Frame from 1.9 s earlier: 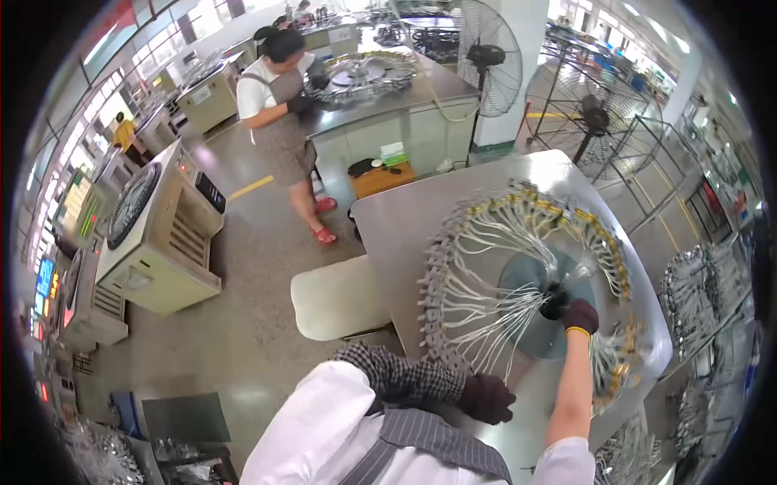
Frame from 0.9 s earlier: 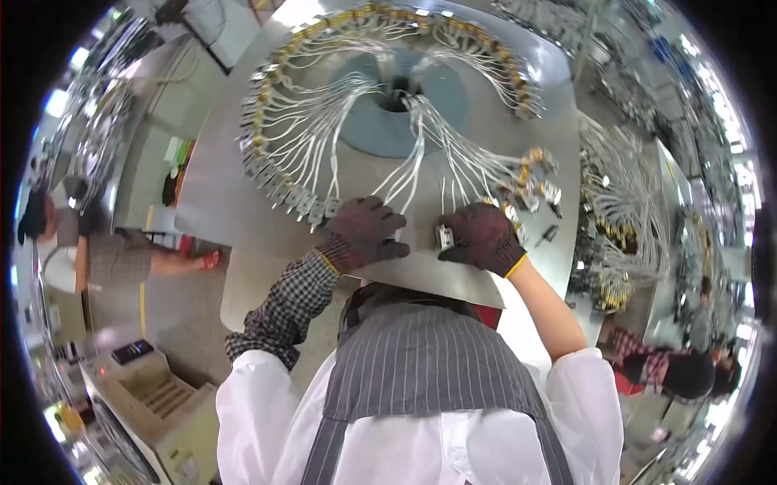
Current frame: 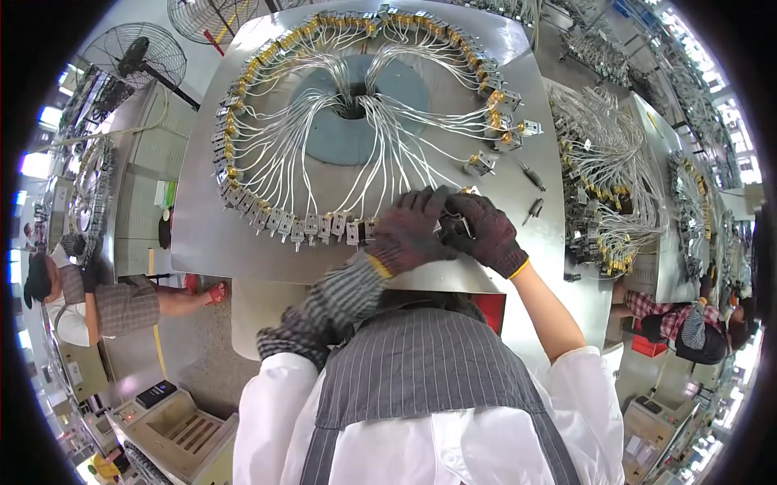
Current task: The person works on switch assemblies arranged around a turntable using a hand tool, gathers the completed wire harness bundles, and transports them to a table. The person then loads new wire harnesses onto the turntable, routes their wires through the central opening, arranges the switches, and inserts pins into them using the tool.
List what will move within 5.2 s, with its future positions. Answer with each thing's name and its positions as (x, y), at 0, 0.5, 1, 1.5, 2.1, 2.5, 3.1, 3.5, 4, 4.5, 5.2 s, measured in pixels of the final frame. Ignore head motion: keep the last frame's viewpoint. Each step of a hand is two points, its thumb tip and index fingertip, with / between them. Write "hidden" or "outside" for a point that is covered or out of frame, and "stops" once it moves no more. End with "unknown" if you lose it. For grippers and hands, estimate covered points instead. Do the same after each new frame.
ring of metal switches with white wires: (362, 131) (364, 135) (363, 141) (363, 137) (367, 133) (365, 137) (365, 136) (363, 131) (361, 132) (364, 139) (372, 144)
left hand: (443, 251)/(437, 188) (397, 256)/(384, 199) (379, 265)/(363, 221) (377, 271)/(356, 222) (479, 229)/(473, 192) (461, 250)/(437, 192) (452, 250)/(425, 215) (500, 215)/(478, 190) (492, 218)/(468, 194) (507, 211)/(474, 178) (525, 210)/(511, 178)
right hand: (453, 232)/(456, 197) (438, 241)/(425, 201) (407, 257)/(396, 219) (479, 163)/(500, 132) (503, 174)/(506, 148) (476, 228)/(458, 189) (463, 233)/(443, 197) (506, 129)/(509, 95) (499, 123)/(500, 99) (514, 192)/(486, 161) (532, 174)/(529, 148)

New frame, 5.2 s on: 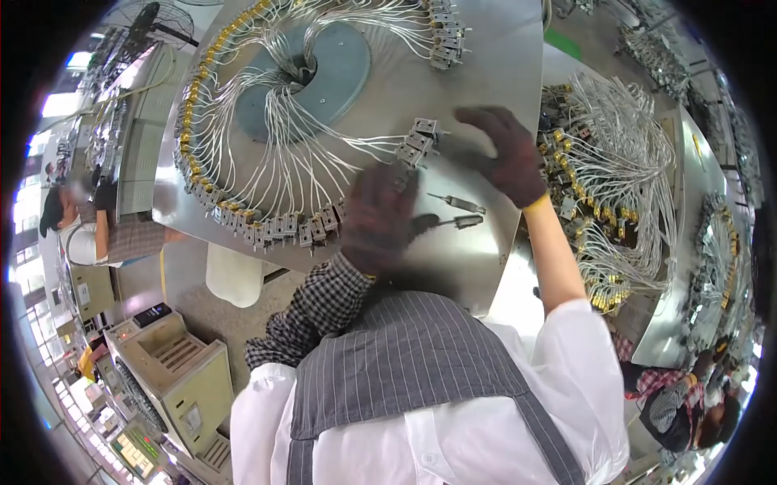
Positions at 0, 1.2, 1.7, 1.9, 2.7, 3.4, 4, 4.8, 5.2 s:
ring of metal switches with white wires: (310, 115) (279, 84) stops
gray-handled pin tool: (465, 221) (160, 357) (103, 271) (97, 249) (94, 178) (93, 179) (88, 160) (104, 144) (105, 143)
small metal screwdriver: (460, 204) (109, 395) (86, 297) (84, 266) (92, 182) (104, 173) (98, 158) (114, 141) (115, 139)
left hand: (433, 216)/(415, 173) (152, 354)/(160, 349) (101, 273)/(105, 267) (96, 250)/(99, 244) (91, 179)/(94, 174) (91, 179)/(94, 175) (85, 159)/(90, 155) (102, 142)/(106, 141) (103, 142)/(107, 140)
right hand: (448, 171)/(445, 135) (110, 394)/(109, 390) (80, 322)/(78, 321) (67, 295)/(69, 296) (93, 186)/(91, 181) (103, 173)/(105, 169) (96, 162)/(99, 158) (111, 144)/(115, 145) (114, 145)/(117, 141)

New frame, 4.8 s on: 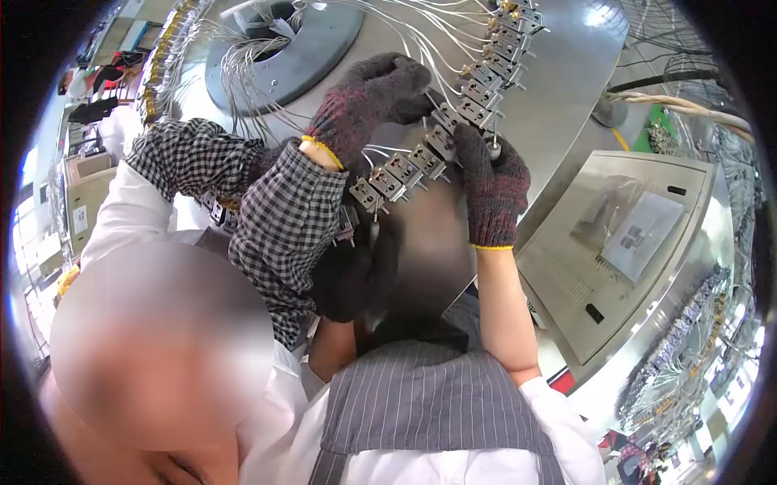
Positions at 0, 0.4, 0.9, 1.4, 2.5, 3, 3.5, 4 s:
gray-handled pin tool: (425, 92) (447, 104) (447, 113) (457, 143) hidden (442, 110) (440, 109) (436, 107)
small metal screwdriver: (494, 145) (526, 165) (516, 182) (491, 122) (467, 143) (522, 167) (495, 198) (492, 190)
left hand: (418, 73)/(423, 77) (453, 98)/(459, 101) (453, 117)/(462, 110) (454, 120)/(468, 86) (456, 122)/(460, 113) (445, 118)/(453, 114) (442, 116)/(455, 116) (438, 112)/(451, 114)
right hand: (464, 132)/(469, 146) (497, 165)/(501, 156) (490, 169)/(503, 154) (483, 129)/(496, 102) (458, 147)/(472, 122) (490, 162)/(509, 149) (506, 209)/(510, 196) (496, 204)/(499, 189)

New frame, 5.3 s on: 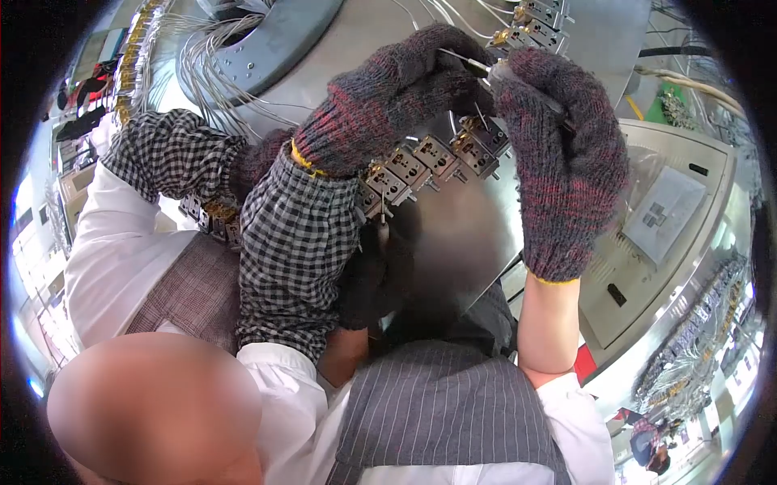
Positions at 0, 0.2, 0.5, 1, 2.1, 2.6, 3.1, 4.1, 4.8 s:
gray-handled pin tool: (477, 109) (478, 109) (459, 72) (456, 76) (464, 78) (464, 77) (465, 79) (480, 105) (463, 69)
small metal screwdriver: (504, 76) (510, 76) (548, 151) (525, 175) (525, 175) (526, 178) (526, 179) (507, 68) (522, 82)
left hand: (463, 83)/(482, 67) (464, 83)/(483, 68) (464, 80)/(485, 68) (454, 82)/(472, 68) (475, 97)/(487, 84) (474, 95)/(485, 91) (482, 97)/(488, 89) (464, 85)/(475, 56) (476, 92)/(479, 73)
right hand: (510, 92)/(521, 62) (515, 91)/(531, 60) (556, 170)/(561, 149) (534, 192)/(532, 175) (538, 185)/(529, 173) (546, 187)/(538, 172) (544, 185)/(528, 172) (522, 88)/(531, 54) (535, 99)/(548, 72)

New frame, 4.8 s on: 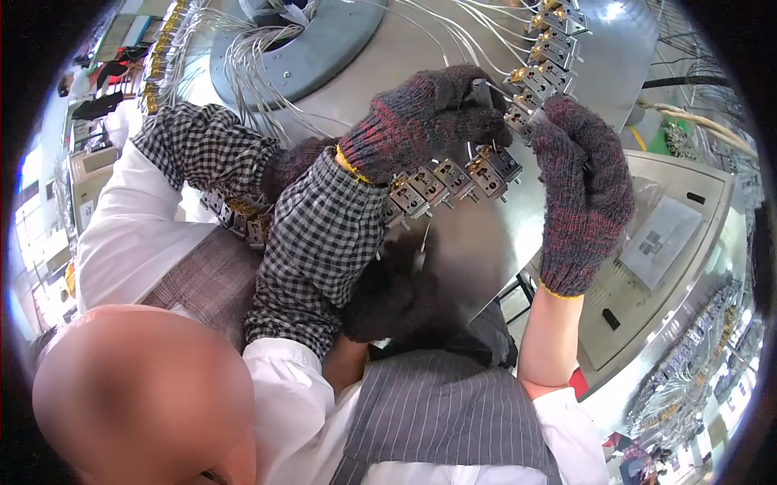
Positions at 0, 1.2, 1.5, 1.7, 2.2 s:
gray-handled pin tool: (484, 102) (505, 116) (570, 264) (582, 320) (496, 366)
small metal screwdriver: (534, 118) (551, 245) (575, 255) (613, 276) (576, 345)
left hand: (494, 123)/(497, 106) (515, 85)/(515, 85) (658, 292)/(655, 279) (589, 326)/(585, 319) (489, 367)/(506, 358)
right hand: (544, 133)/(556, 110) (556, 258)/(553, 237) (570, 269)/(564, 257) (602, 289)/(596, 285) (573, 352)/(560, 357)

